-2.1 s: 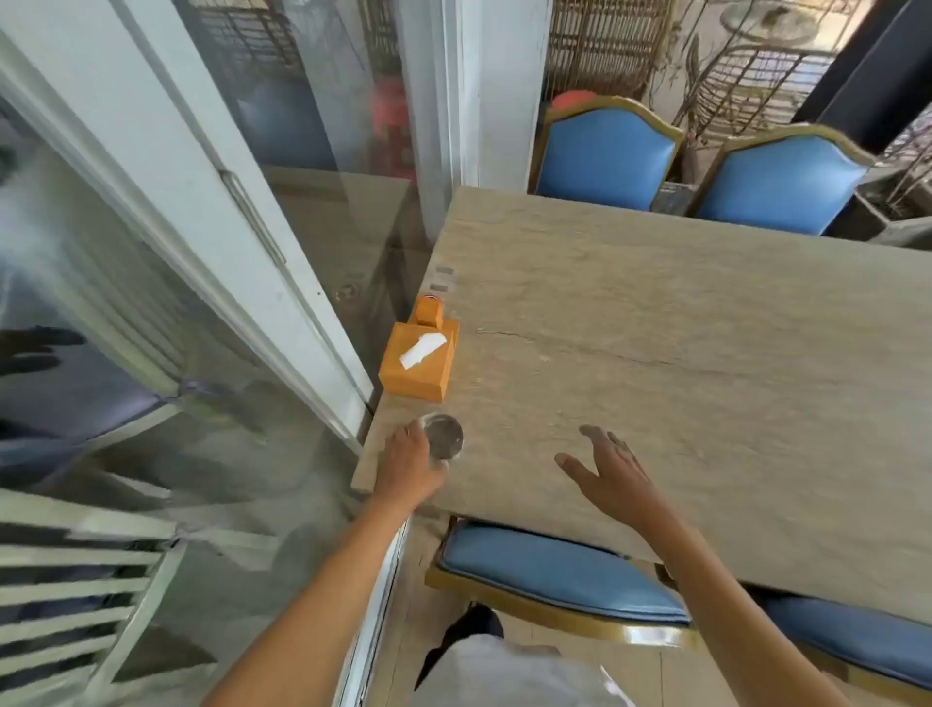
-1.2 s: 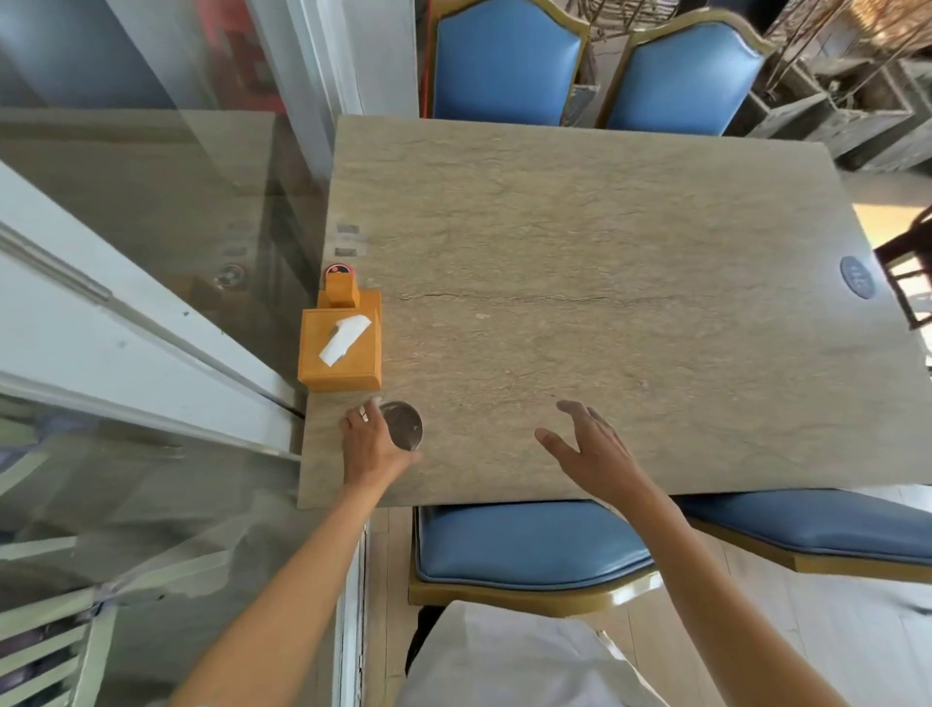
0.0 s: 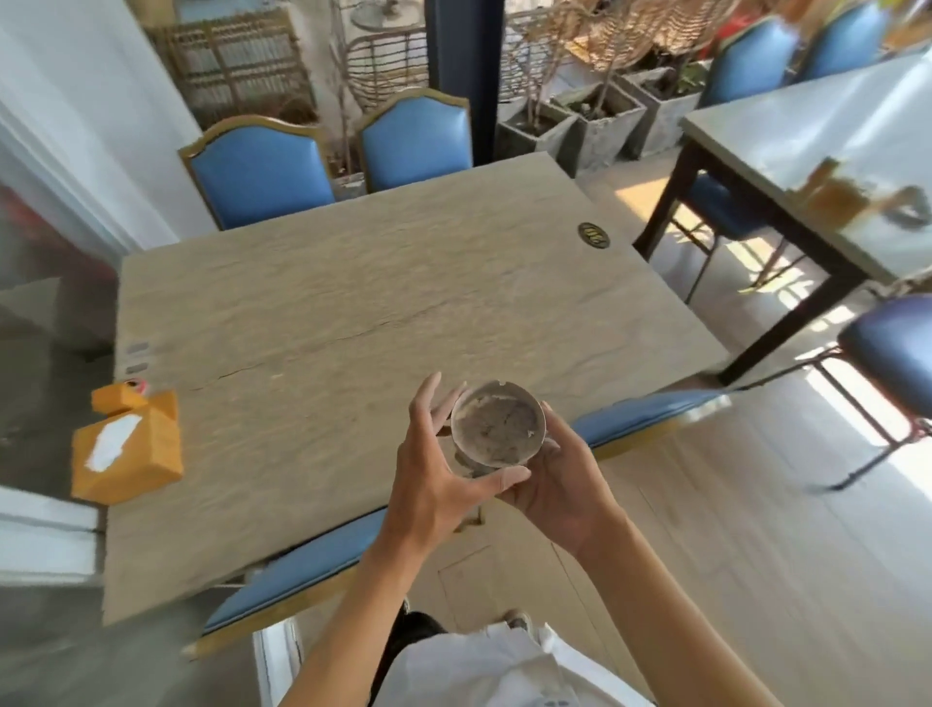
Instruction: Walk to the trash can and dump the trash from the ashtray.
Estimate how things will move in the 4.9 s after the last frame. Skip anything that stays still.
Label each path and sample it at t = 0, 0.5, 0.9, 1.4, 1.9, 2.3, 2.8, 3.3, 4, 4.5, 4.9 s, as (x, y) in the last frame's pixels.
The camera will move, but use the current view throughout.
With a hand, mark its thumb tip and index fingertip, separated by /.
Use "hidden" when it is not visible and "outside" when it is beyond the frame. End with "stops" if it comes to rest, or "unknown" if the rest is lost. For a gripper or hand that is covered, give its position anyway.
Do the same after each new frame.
round metal ashtray: (498, 426) (706, 427) (830, 391) (897, 353) (926, 291) (880, 251) (796, 219) (708, 264) (659, 304) (642, 311) (644, 311)
left hand: (530, 477)/(443, 371) (705, 465)/(677, 371) (760, 372)/(752, 339) (787, 332)/(781, 313) (848, 308)/(831, 293) (820, 277)/(797, 268) (735, 251)/(715, 254) (682, 306)/(665, 314) (632, 336)/(614, 343) stops
right hand: (535, 405)/(484, 420) (748, 404)/(686, 394) (878, 361)/(804, 363) outside/(868, 334) outside/(899, 280) (906, 219)/(855, 244) (806, 193)/(783, 211) (703, 245)/(693, 263) (654, 286)/(650, 305) (633, 300)/(634, 311) (636, 300)/(636, 311)

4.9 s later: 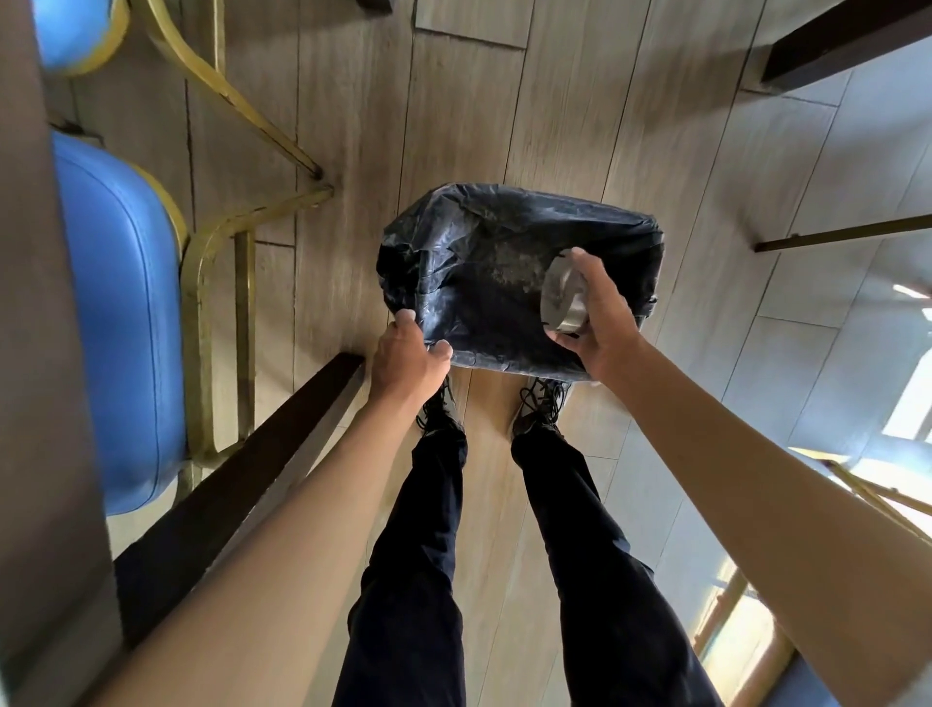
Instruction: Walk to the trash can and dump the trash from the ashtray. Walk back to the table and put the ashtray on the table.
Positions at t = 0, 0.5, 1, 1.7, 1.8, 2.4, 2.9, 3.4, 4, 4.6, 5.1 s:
round metal ashtray: (565, 294) (564, 296) (564, 287) (561, 318) (552, 326) (566, 326) (636, 361) outside hidden hidden hidden
left hand: (443, 342)/(409, 314) (439, 332)/(410, 317) (433, 327)/(411, 319) (424, 331)/(415, 332) (425, 333)/(417, 334) (425, 338)/(415, 339) (443, 397)/(429, 382) outside unknown
right hand: (564, 260)/(553, 277) (547, 268)/(569, 276) (531, 282)/(589, 265) (518, 332)/(579, 297) (514, 337)/(572, 297) (526, 318)/(581, 301) (681, 337)/(623, 335) unknown

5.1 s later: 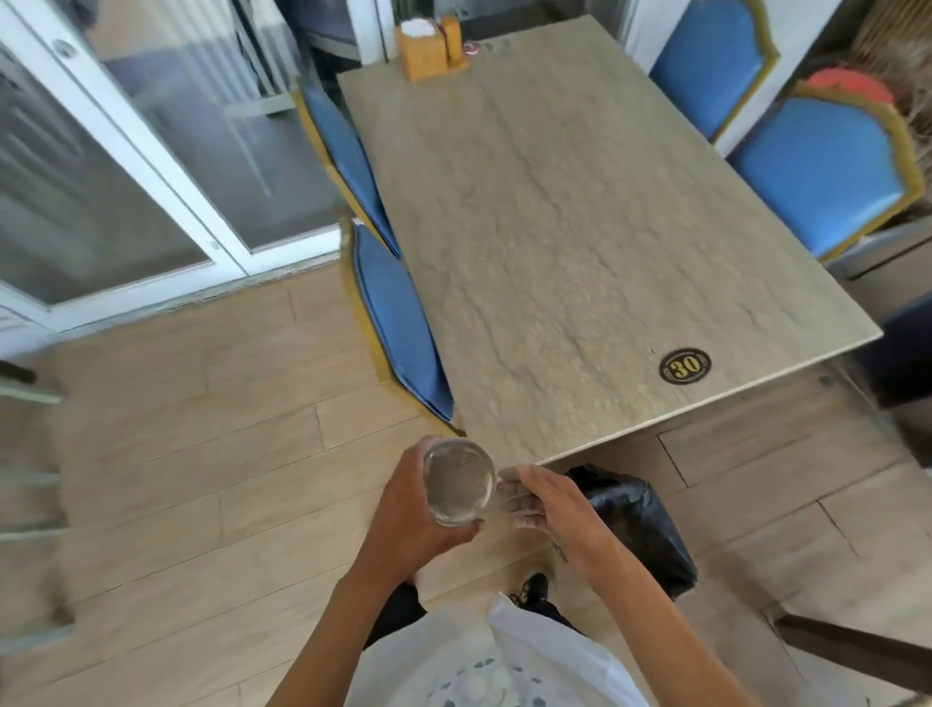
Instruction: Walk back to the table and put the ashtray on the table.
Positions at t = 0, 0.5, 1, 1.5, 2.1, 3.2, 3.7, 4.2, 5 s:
round metal ashtray: (457, 481) (237, 428) (212, 309) (265, 174) (360, 109) (461, 156) (518, 169) (515, 166) (567, 158)
left hand: (485, 530)/(449, 441) (262, 470)/(232, 392) (233, 343)/(209, 279) (274, 207)/(271, 150) (345, 133)/(378, 90) (446, 168)/(476, 146) (503, 183)/(524, 159) (497, 181)/(511, 151) (554, 174)/(564, 147)
right hand: (521, 469)/(499, 477) (353, 405)/(344, 411) (323, 291)/(315, 295) (373, 200)/(366, 202) (421, 171)/(422, 171) (449, 212)/(497, 210) (453, 212)/(503, 207) stops

